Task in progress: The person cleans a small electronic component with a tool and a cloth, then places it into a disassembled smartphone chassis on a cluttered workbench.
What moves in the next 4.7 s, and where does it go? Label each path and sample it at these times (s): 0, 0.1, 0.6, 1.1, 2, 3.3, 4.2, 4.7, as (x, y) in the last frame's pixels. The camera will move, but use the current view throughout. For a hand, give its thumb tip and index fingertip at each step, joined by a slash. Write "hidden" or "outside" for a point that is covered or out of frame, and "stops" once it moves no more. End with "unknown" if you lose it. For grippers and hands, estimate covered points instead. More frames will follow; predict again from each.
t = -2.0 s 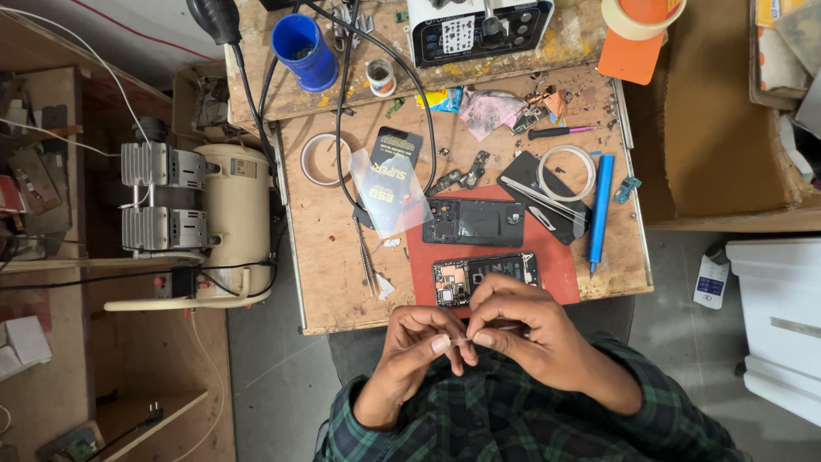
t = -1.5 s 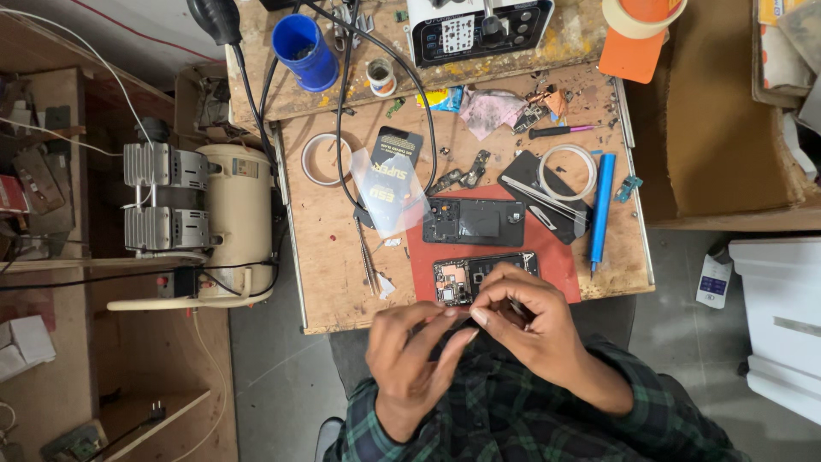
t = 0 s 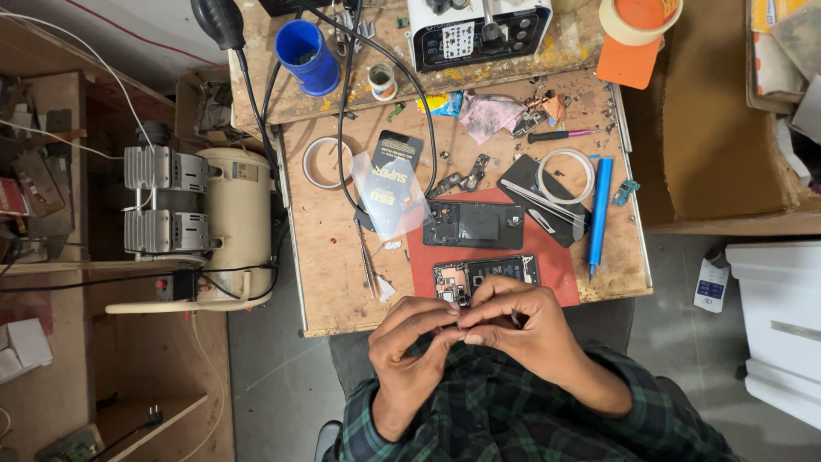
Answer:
metal tweezers: (516, 318) (516, 318) (514, 321) (511, 322) (538, 304) (554, 451) stops
small clear plastic film: (458, 322) (458, 322) (457, 325) (454, 338) (460, 389) (489, 434) (489, 440) (492, 444)
left hand: (461, 326)/(452, 314) (461, 327)/(452, 315) (464, 329)/(453, 317) (459, 350)/(446, 326) (454, 405)/(454, 367) (486, 454)/(484, 412) (489, 458)/(486, 418) outside/(486, 420)
right hand: (468, 337)/(461, 320) (469, 336)/(461, 321) (469, 332)/(461, 324) (480, 329)/(480, 329) (560, 319)/(538, 293) (531, 442)/(543, 452) (539, 448)/(548, 459) (537, 447)/(547, 458)

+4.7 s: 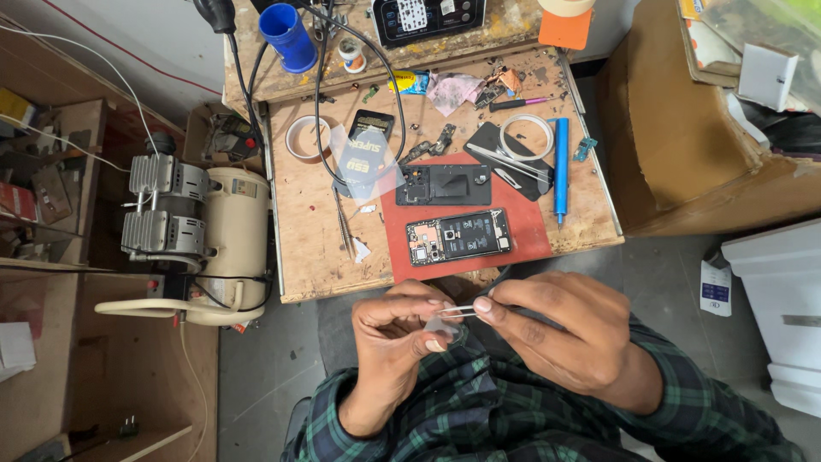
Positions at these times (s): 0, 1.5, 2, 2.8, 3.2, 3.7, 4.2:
metal tweezers: (493, 307) (475, 306) (476, 304) (478, 308) (483, 309) (476, 316) (475, 311)
left hand: (439, 344)/(436, 307) (451, 339)/(453, 307) (454, 333)/(454, 305) (454, 330)/(454, 304) (450, 329)/(450, 301) (438, 329)/(441, 302) (428, 325)/(429, 297)

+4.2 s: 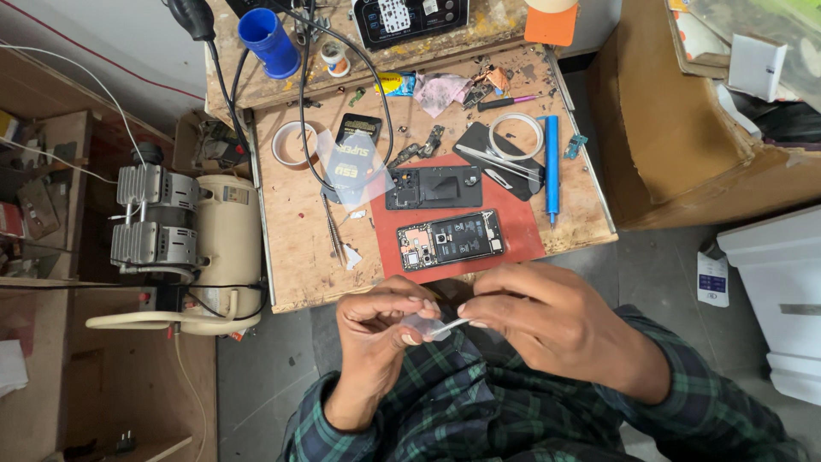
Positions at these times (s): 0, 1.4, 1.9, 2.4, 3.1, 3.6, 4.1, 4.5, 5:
metal tweezers: (464, 321) (470, 242) (474, 240) (481, 236) (532, 244) (535, 261) stops
small square camera module: (440, 237) (440, 237) (440, 237) (438, 238) (452, 249) (457, 252) stops
left hand: (417, 337)/(418, 307) (439, 251)/(435, 224) (440, 252)/(436, 224) (439, 247)/(431, 235) (458, 257)/(449, 237) (465, 263)/(456, 237) stops
right hand: (480, 323)/(470, 307) (467, 244)/(465, 238) (477, 244)/(475, 232) (487, 245)/(476, 237) (513, 247)/(503, 238) (505, 262)/(507, 254) stops

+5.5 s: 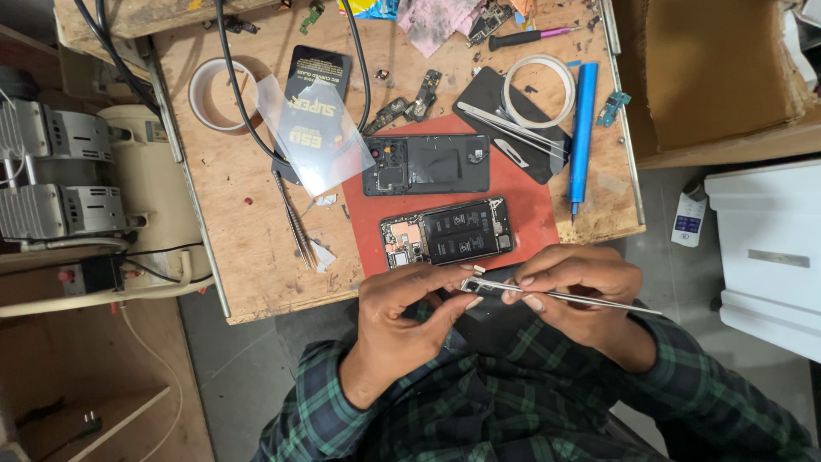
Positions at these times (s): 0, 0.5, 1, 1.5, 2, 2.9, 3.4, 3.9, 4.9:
metal tweezers: (567, 296) (566, 300) (565, 304) (559, 301) (559, 302) (563, 275) (549, 287) (544, 307) (565, 279)
small square camera module: (471, 285) (470, 285) (470, 289) (464, 291) (464, 297) (459, 289) (476, 302) (483, 309) (484, 300)
left hand: (471, 296)/(470, 266) (471, 294)/(467, 269) (458, 286)/(464, 275) (459, 294)/(456, 291) (456, 298)/(456, 293) (454, 300)/(452, 292) (467, 303)/(463, 294) (472, 311)/(471, 304) (478, 312)/(475, 293)
right hand: (525, 294)/(525, 282) (521, 295)/(523, 284) (515, 298)/(522, 288) (509, 301)/(513, 290) (510, 307)/(511, 294) (558, 286)/(542, 283) (498, 317)/(508, 285) (486, 317)/(500, 296) (520, 309)/(519, 271)

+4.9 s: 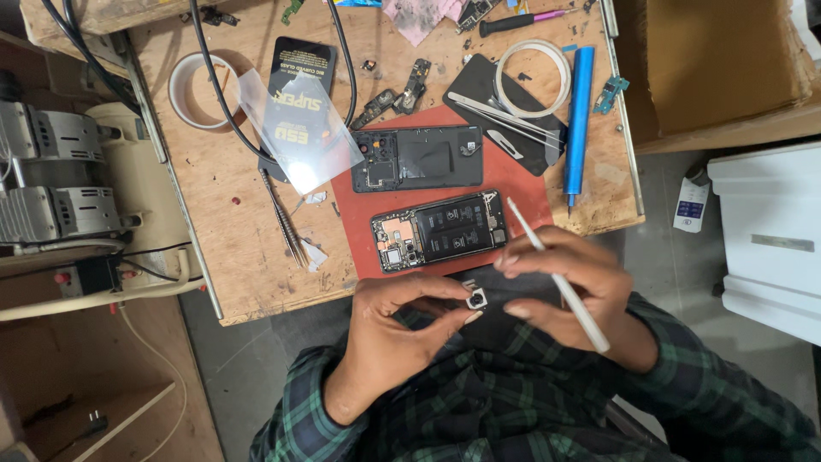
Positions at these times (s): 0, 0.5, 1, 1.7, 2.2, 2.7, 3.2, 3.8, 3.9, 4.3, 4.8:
metal tweezers: (559, 277) (552, 328) (555, 324) (551, 328) (551, 327) (549, 328) stops
small square camera module: (476, 299) (466, 291) (461, 289) (464, 294) stops
left hand: (471, 312)/(467, 292) (461, 303)/(454, 283) (456, 300)/(449, 280) (456, 305)/(449, 286) (456, 308)/(449, 288) stops
right hand: (513, 308)/(511, 270) (521, 325)/(528, 310) (523, 320)/(528, 314) (520, 329)/(521, 323) (525, 324)/(529, 327) (520, 327)/(521, 329) (517, 325)/(517, 330) (525, 328)/(523, 336) (521, 328)/(519, 334) stops

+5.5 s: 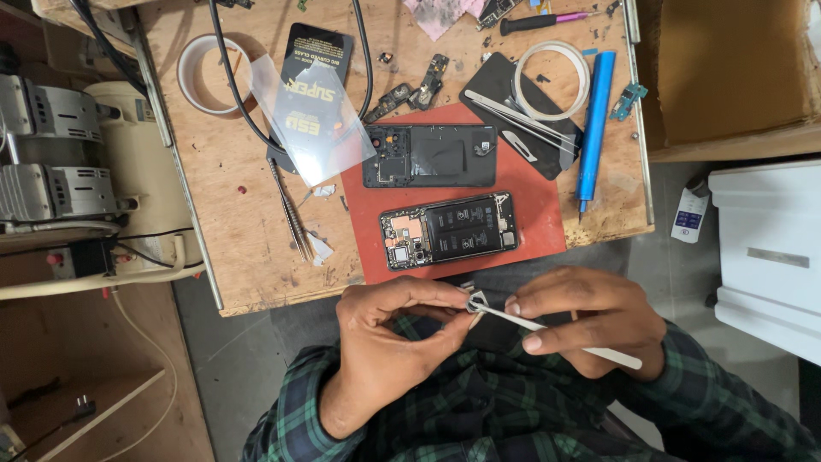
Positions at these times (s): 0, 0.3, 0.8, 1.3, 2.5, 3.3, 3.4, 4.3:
metal tweezers: (558, 335) (558, 338) (558, 342) (557, 341) (573, 320) (561, 330) stops
small square camera module: (477, 302) (477, 304) (477, 305) (481, 308) (507, 321) (499, 316) stops
left hand: (469, 313)/(460, 294) (469, 313)/(461, 296) (470, 313)/(462, 295) (472, 318)/(465, 299) (499, 331)/(495, 315) (485, 330)/(485, 318) (485, 330)/(485, 318) (484, 330)/(475, 322)
right hand: (529, 334)/(534, 342) (529, 337)/(535, 344) (534, 341)/(536, 350) (532, 341)/(532, 349) (523, 335)/(538, 327) (512, 336)/(533, 335) stops

